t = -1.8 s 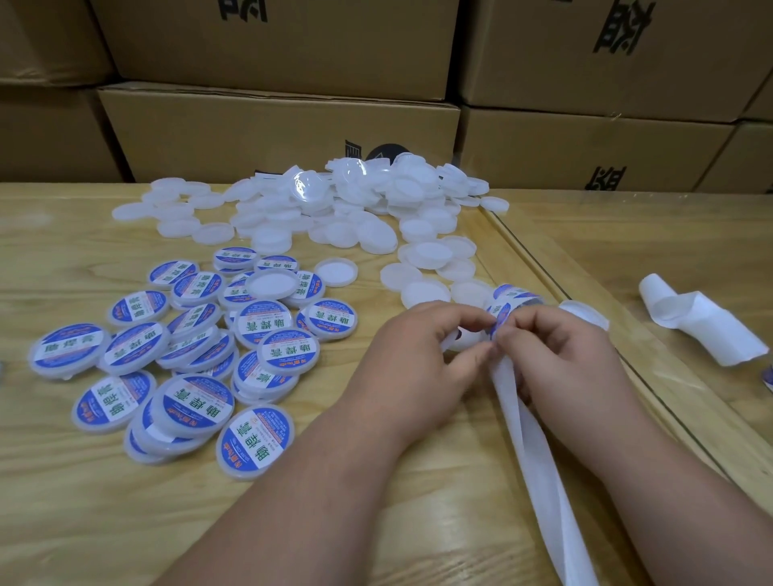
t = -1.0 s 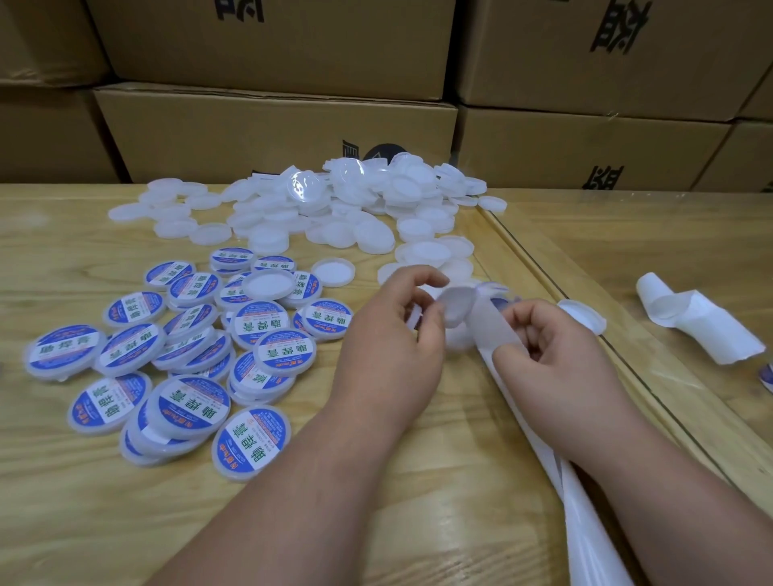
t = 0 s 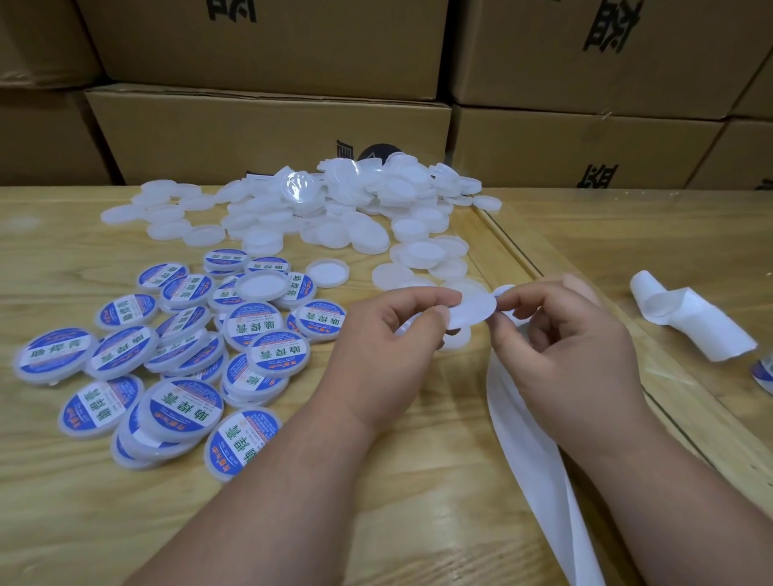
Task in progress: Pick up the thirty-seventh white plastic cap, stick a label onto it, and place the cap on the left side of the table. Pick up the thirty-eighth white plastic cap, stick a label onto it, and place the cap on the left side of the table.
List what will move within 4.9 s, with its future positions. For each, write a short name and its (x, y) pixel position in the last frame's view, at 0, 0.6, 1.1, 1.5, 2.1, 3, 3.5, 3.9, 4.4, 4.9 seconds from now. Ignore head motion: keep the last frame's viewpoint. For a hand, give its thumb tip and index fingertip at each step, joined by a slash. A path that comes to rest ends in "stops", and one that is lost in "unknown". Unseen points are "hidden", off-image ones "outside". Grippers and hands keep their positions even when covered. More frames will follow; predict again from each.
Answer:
white plastic cap: (408, 324) (403, 325) (423, 318) (431, 322) (435, 322) (382, 293) (303, 290) (321, 314) stops
label roll with trailing backing strip: (508, 306) (508, 311) (508, 311) (508, 311) (508, 311) (508, 311) (502, 315) (490, 310) (464, 292) (524, 302)
round blue and white label: (469, 308) (485, 282) (438, 324) (433, 323) (438, 324) (383, 293) (303, 288) (321, 313) stops
round blue and white label: hidden hidden hidden hidden hidden hidden hidden hidden (467, 292) (533, 300)
left hand: (446, 308)/(467, 298) (387, 296)/(408, 283) (409, 286)/(441, 283) (424, 305)/(450, 287) (431, 285)/(451, 282) (358, 254)/(383, 262) (344, 285)/(244, 261) (446, 298)/(444, 274) (439, 291)/(451, 295) (463, 345)/(462, 326)
right hand: (485, 318)/(490, 310) (500, 306)/(503, 310) (462, 329)/(461, 356) (456, 329)/(447, 355) (460, 334)/(453, 358) (582, 296)/(568, 286) (479, 326)/(500, 307) (486, 339)/(479, 295) (474, 308)/(502, 331) (535, 305)/(534, 305)

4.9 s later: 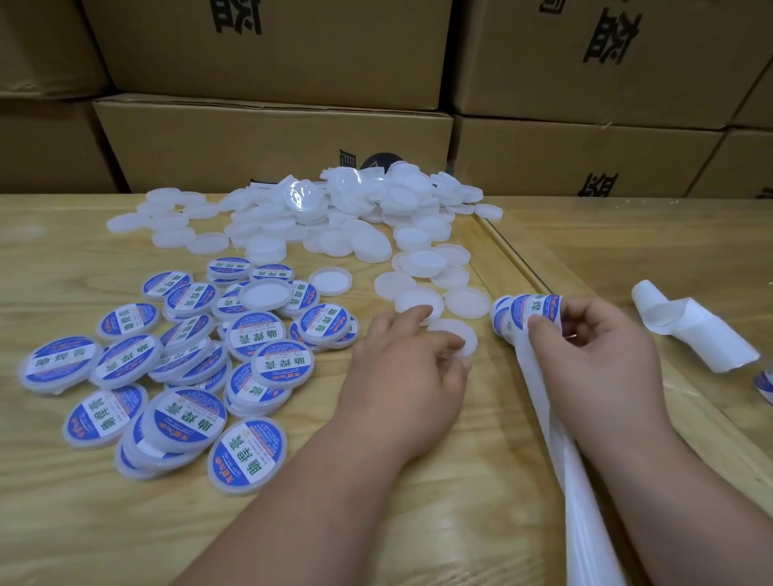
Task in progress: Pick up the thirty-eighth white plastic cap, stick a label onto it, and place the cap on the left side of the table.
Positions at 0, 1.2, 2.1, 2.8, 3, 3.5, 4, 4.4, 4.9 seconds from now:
white plastic cap: (453, 337) (453, 355) (429, 327) (443, 340) (441, 342) (441, 339) (440, 342) (415, 327) (396, 321)
white plastic cap: (419, 302) (412, 308) hidden (405, 313) stops
label roll with trailing backing strip: (527, 314) (507, 322) (504, 333) (506, 326) (507, 329) (506, 330) (504, 334) (499, 319) (499, 324)
round blue and white label: (535, 311) (498, 334) (487, 345) (477, 335) (476, 335) (477, 334) (472, 341) (452, 328) (447, 326)
left hand: (466, 355)/(464, 336) (457, 349)/(443, 315) (426, 328)/(458, 303) (468, 343)/(475, 328) (478, 342)/(478, 329) (475, 336)/(480, 326) (462, 342)/(478, 331) (433, 325)/(445, 314) (420, 331)/(434, 304)
right hand: (537, 316)/(536, 316) (496, 340)/(499, 369) (497, 362)/(504, 378) (465, 352)/(467, 358) (467, 358)/(462, 357) (470, 345)/(468, 354) (465, 352)/(460, 362) (500, 352)/(501, 367) (503, 335)/(490, 330)

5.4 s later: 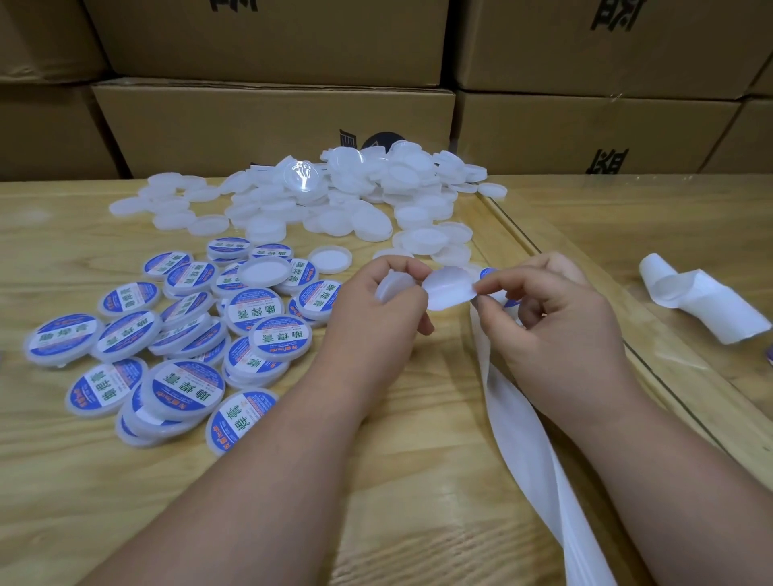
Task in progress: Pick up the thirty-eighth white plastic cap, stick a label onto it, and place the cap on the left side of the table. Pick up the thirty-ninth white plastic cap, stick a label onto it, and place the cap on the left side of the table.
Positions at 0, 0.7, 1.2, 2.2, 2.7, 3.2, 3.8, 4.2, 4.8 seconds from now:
white plastic cap: (394, 288) (409, 292) (417, 293) (411, 286) (376, 269) (296, 261) (302, 342) stops
white plastic cap: (401, 282) (401, 282) (401, 282) (401, 282) (401, 282) (401, 282) (423, 312) stops
round blue and white label: (448, 288) (430, 298) (422, 296) (413, 288) (377, 269) (295, 260) (302, 341) stops
left hand: (415, 302)/(437, 283) (386, 261)/(429, 264) (414, 290)/(436, 265) (422, 308)/(432, 250) (340, 228)/(394, 245) (341, 249)/(341, 240) (436, 319)/(440, 293) (433, 315)/(428, 277) (407, 309)/(466, 286)
right hand: (476, 299)/(471, 290) (473, 313)/(491, 325) (474, 308)/(438, 319) (483, 304)/(434, 310) (536, 268)/(485, 262) (559, 287)/(538, 283) (524, 279)/(516, 329) (485, 283)/(499, 341) (485, 307)/(489, 321)

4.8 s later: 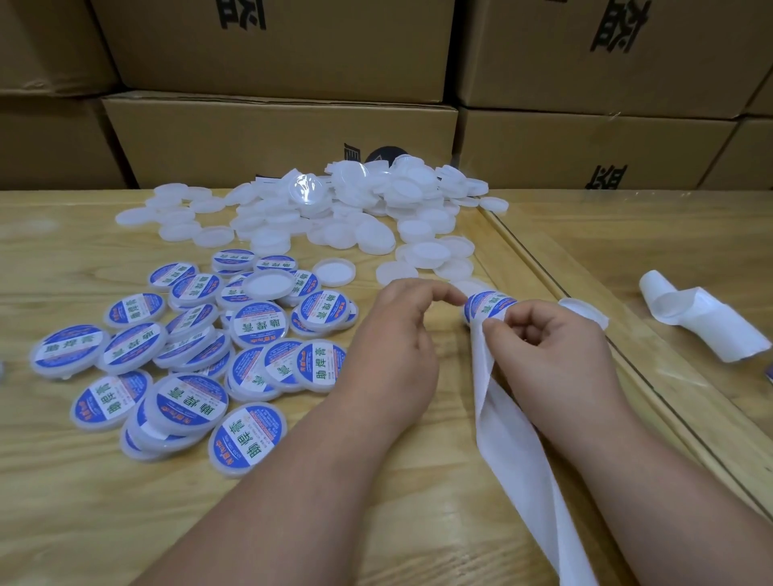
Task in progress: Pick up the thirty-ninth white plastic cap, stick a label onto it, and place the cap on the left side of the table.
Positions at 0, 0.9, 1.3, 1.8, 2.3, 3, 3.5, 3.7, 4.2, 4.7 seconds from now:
white plastic cap: (424, 327) (421, 319) hidden hidden hidden (409, 309) (415, 308) (420, 309) stops
round blue and white label: (487, 306) (460, 317) (441, 297) (456, 308) (457, 307) (490, 284) (452, 302) (432, 310) (425, 310) (425, 311)
left hand: (411, 325)/(470, 303) (450, 311)/(465, 284) (416, 305)/(447, 292) (425, 311)/(457, 303) (428, 298)/(461, 299) (426, 288)/(429, 271) (399, 301)/(435, 267) (401, 297)/(438, 267) (409, 292)/(435, 267) (407, 269)/(435, 266)
right hand: (489, 323)/(493, 338) (476, 336)/(474, 328) (503, 335)/(507, 323) (481, 320)/(477, 313) (470, 324)/(471, 319) (509, 304)/(510, 312) (507, 307)/(484, 328) (504, 306)/(456, 329) (512, 294)/(444, 324) (517, 296)/(436, 327)

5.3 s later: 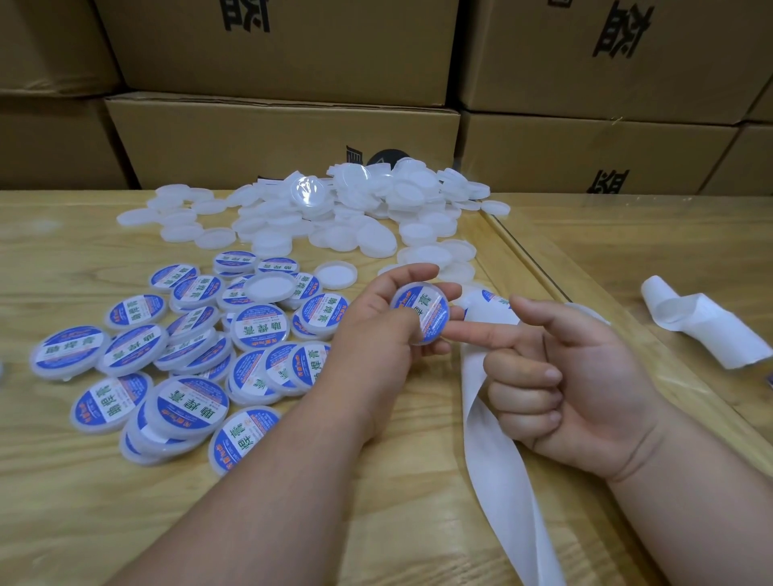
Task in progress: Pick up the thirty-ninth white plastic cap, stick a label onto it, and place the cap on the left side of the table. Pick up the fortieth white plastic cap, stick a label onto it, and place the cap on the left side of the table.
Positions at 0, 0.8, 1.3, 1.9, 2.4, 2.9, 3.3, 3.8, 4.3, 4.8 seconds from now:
white plastic cap: (419, 313) (384, 293) (309, 287) (315, 310) stops
white plastic cap: hidden hidden (415, 297) (415, 297) (446, 336) (437, 328) (428, 320) (437, 328) (429, 324) (401, 309)
round blue and white label: (420, 313) (383, 293) (309, 286) (315, 308) stops
round blue and white label: hidden hidden hidden hidden hidden hidden (474, 303) (475, 314) (465, 315) (444, 302)
left hand: (413, 331)/(437, 276) (415, 272)/(392, 260) (332, 283)/(273, 257) (443, 358)/(447, 287) (454, 347)/(450, 354) (437, 298)/(435, 325) (467, 315)/(458, 290) (474, 329)/(481, 315) (451, 312)/(466, 294) (416, 311)/(438, 284)
right hand: (518, 301)/(436, 332) (568, 278)/(473, 280) (582, 292)/(549, 285) (528, 311)/(519, 326) (498, 314)/(516, 364) (493, 327)/(507, 344) (483, 336)/(469, 319) (472, 332)/(467, 331) (483, 336)/(463, 332) (498, 320)/(502, 314)

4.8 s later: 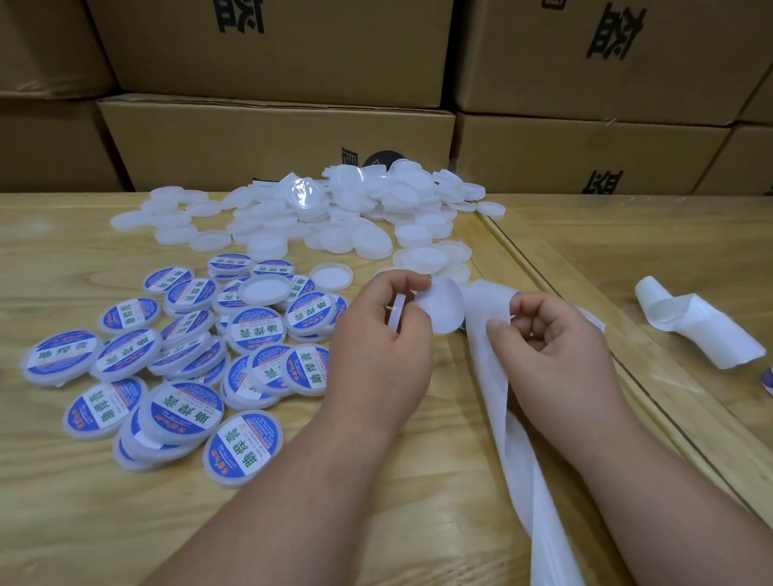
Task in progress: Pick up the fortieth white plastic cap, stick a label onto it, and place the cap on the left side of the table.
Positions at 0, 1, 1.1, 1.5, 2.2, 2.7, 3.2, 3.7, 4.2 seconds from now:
white plastic cap: (396, 312) (405, 319) (405, 319) (404, 319) (408, 332) (420, 319) stops
round blue and white label: (438, 304) (453, 322) (452, 322) (445, 331) (479, 290) (450, 310) (428, 318) stops
left hand: (411, 314)/(433, 286) (421, 323)/(448, 302) (419, 322)/(446, 300) (419, 321)/(449, 299) (395, 301)/(409, 279) (413, 286)/(446, 284) (414, 306)/(442, 289) (413, 278)/(448, 285) (430, 271)/(450, 283)
right hand: (493, 321)/(497, 316) (476, 329)/(478, 321) (472, 330)/(478, 323) (459, 347)/(458, 340) (493, 310)/(495, 313) (498, 332)/(459, 324) (498, 342)/(439, 335) stops

